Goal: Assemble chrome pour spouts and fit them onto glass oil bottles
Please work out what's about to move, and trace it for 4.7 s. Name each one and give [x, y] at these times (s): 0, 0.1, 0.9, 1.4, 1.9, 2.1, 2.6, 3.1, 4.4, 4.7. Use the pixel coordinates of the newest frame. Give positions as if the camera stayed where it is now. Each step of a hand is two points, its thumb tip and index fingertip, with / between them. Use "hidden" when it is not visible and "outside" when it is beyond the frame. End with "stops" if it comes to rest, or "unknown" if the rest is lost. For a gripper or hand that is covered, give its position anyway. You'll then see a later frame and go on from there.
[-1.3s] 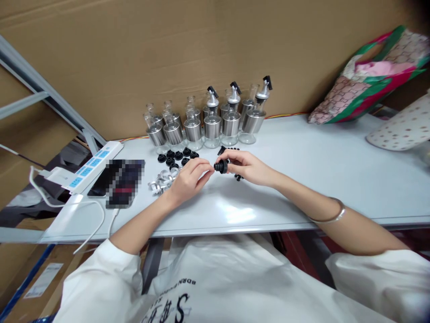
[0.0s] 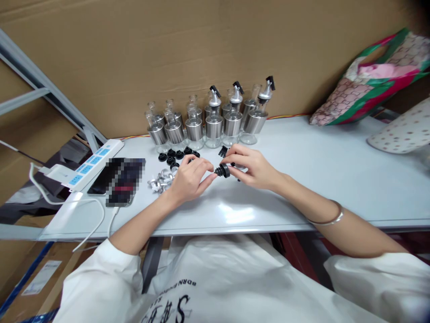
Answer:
chrome pour spout: [232, 168] [232, 168] [240, 161] [225, 173] [218, 173] [218, 177] [222, 179] stops
black ribbed stopper: [222, 170] [222, 171] [218, 177] [216, 176] [210, 174] [210, 175] [216, 180] [216, 177] stops
left hand: [214, 174]/[212, 172] [217, 177]/[214, 170] [218, 181]/[216, 179] [214, 180]/[214, 178] [209, 176]/[211, 175] [212, 179]/[212, 177] [218, 184]/[216, 182] [219, 181]/[212, 183] stops
right hand: [228, 167]/[220, 168] [228, 167]/[220, 169] [243, 147]/[238, 156] [227, 168]/[228, 169] [228, 175]/[223, 181] [224, 180]/[222, 183] [224, 182]/[231, 179] [223, 178]/[227, 176] [220, 176]/[228, 175] [222, 172]/[227, 172]

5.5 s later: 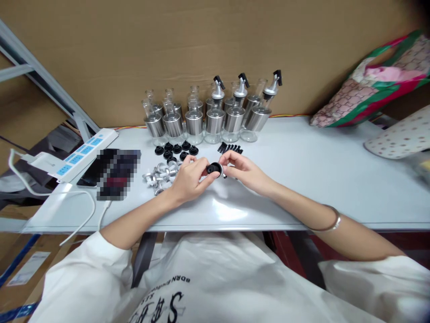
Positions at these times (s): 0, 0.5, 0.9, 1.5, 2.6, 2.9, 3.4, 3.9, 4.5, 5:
chrome pour spout: [220, 168] [219, 170] [223, 166] [224, 166] [222, 170] [219, 173] [218, 176] [218, 178] [216, 167] [216, 165]
black ribbed stopper: [214, 170] [212, 170] [218, 169] [220, 170] [220, 175] [217, 179] [217, 181] [218, 184] [217, 173] [218, 171]
left hand: [218, 173]/[206, 176] [208, 172]/[208, 174] [218, 174]/[208, 177] [217, 173]/[209, 176] [217, 180]/[209, 181] [218, 185]/[210, 172] [216, 187]/[208, 176] [216, 189]/[206, 179] [214, 179]/[209, 171] [221, 178]/[217, 166]
right hand: [219, 169]/[221, 167] [217, 174]/[217, 178] [221, 168]/[219, 164] [224, 175]/[214, 166] [225, 182]/[220, 173] [224, 186]/[217, 178] [223, 187]/[216, 183] [224, 189]/[213, 184] [222, 180]/[221, 171] [223, 176]/[224, 167]

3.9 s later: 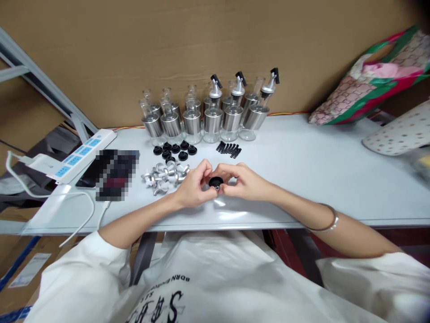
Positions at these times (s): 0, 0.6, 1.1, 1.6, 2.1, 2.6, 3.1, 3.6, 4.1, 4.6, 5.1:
chrome pour spout: [216, 178] [214, 166] [214, 164] [218, 165] [214, 169] [212, 173] [210, 173] [213, 176] [212, 178] [212, 180] [215, 183]
black ribbed stopper: [216, 183] [215, 172] [216, 170] [218, 174] [211, 177] [209, 183] [205, 181] [206, 181] [206, 182] hidden hidden
black spout lever cap: [236, 154] [236, 154] [236, 154] [236, 154] [236, 154] [237, 154] [233, 164] [221, 173] [220, 175] [221, 182] [219, 184]
left hand: [214, 188]/[204, 178] [212, 178]/[207, 170] [219, 177]/[215, 165] [220, 180]/[225, 166] [211, 181]/[221, 175] [210, 181]/[218, 176] [211, 179]/[213, 170] [216, 180]/[215, 168] [216, 182]/[218, 168] [216, 178]/[219, 171] [213, 176]/[216, 174]
right hand: [222, 188]/[211, 183] [219, 179]/[219, 170] [221, 175]/[222, 166] [227, 171]/[225, 168] [246, 145]/[242, 146] [244, 149]/[242, 150] [228, 160]/[237, 157] [222, 172]/[223, 168] [222, 175]/[221, 170] [223, 187]/[225, 176] [221, 188]/[225, 180]

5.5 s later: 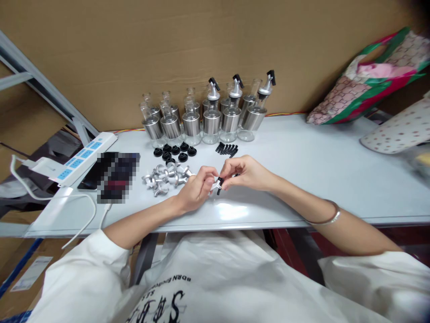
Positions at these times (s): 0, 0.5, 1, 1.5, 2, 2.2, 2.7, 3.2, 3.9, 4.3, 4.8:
chrome pour spout: [214, 186] [216, 188] [214, 185] [214, 176] [210, 176] [209, 178] [210, 178] [210, 179] stops
black spout lever cap: [220, 185] [220, 189] [220, 185] [224, 174] [225, 177] stops
left hand: [212, 179]/[216, 176] [213, 183]/[213, 183] [209, 175]/[210, 177] [222, 179]/[220, 177] [222, 186]/[219, 175] [214, 183]/[214, 176] [211, 182]/[215, 175] [224, 189]/[215, 176] [217, 182]/[214, 176] [213, 184]/[214, 177] [217, 190]/[214, 178]
right hand: [222, 191]/[226, 181] [222, 194]/[216, 186] [220, 191]/[220, 183] [224, 181]/[228, 176] [226, 185]/[222, 174] [225, 188]/[222, 177] [224, 188]/[223, 178] [224, 185]/[222, 178] [226, 187]/[220, 176] [229, 185]/[220, 178] [226, 181]/[220, 178]

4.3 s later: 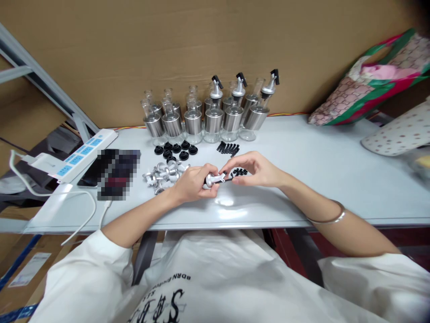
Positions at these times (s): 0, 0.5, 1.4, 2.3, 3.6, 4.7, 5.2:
chrome pour spout: [212, 179] [212, 181] [225, 171] [218, 165] stops
black ribbed stopper: [205, 183] [205, 182] [219, 178] [219, 171] [223, 170] [223, 173] [222, 168]
black spout lever cap: [228, 178] [225, 179] [227, 161] [213, 157] [211, 159] hidden [217, 155]
left hand: [214, 183]/[215, 176] [218, 189]/[216, 177] [225, 188]/[224, 172] [216, 179]/[220, 164] [219, 180]/[223, 165] stops
right hand: [230, 184]/[222, 177] [228, 180]/[222, 177] [231, 161]/[224, 163] [223, 183]/[216, 163] [229, 177]/[221, 167] [223, 179]/[226, 169] [222, 174]/[226, 164]

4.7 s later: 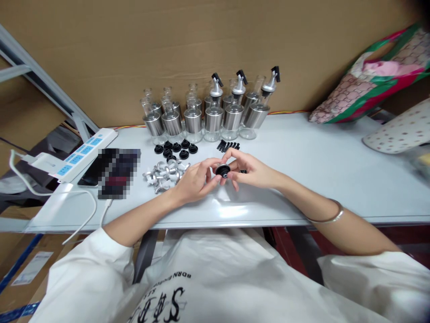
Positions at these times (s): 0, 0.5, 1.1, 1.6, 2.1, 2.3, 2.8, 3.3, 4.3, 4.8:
black ribbed stopper: [223, 171] [223, 167] [222, 170] [221, 174] [216, 176] [215, 176] [219, 171] stops
left hand: [219, 179]/[221, 163] [220, 177]/[221, 161] [219, 178]/[217, 169] [216, 181]/[216, 175] [212, 183]/[210, 179] [213, 183]/[208, 180] [215, 178]/[211, 173] stops
right hand: [223, 178]/[226, 167] [223, 172]/[226, 163] [228, 177]/[223, 167] [228, 182]/[227, 170] [223, 178]/[216, 173] [224, 179]/[215, 173] [227, 178]/[221, 168] [226, 175]/[219, 164] [224, 177]/[214, 167] [220, 181]/[218, 168]

